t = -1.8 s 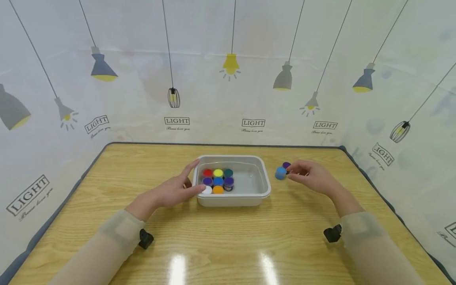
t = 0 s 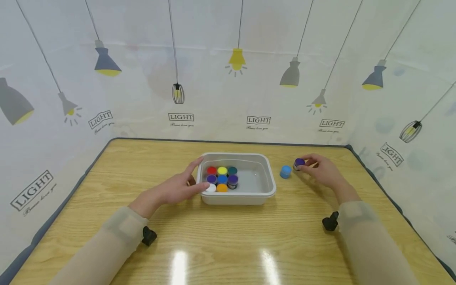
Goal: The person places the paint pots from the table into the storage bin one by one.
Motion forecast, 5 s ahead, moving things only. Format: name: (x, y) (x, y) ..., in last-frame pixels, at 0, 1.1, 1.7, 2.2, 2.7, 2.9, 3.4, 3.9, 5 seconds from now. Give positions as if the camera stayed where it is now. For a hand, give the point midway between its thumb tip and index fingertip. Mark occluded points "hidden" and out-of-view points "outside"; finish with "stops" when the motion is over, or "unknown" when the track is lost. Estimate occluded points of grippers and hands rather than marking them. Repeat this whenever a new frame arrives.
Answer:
purple-lidded paint pot: (299, 165) (273, 165) (245, 171) (235, 178) (234, 185) stops
right hand: (296, 163) (273, 165) (246, 172) (236, 177) (235, 183) (235, 184) (235, 184) (235, 184) (260, 162)

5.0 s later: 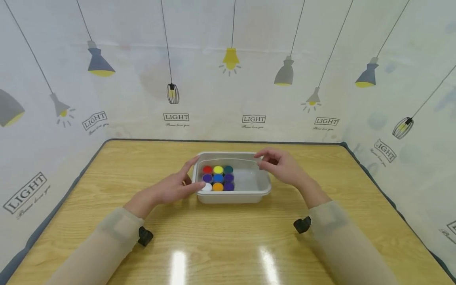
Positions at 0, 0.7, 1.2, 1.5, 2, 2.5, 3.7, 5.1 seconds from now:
light blue paint pot: (281, 169) (281, 169) (281, 169) (282, 169) (285, 168) (284, 159) (243, 164) (238, 172)
right hand: (255, 160) (283, 167) (280, 167) (279, 167) (283, 166) (282, 157) (244, 162) (239, 169)

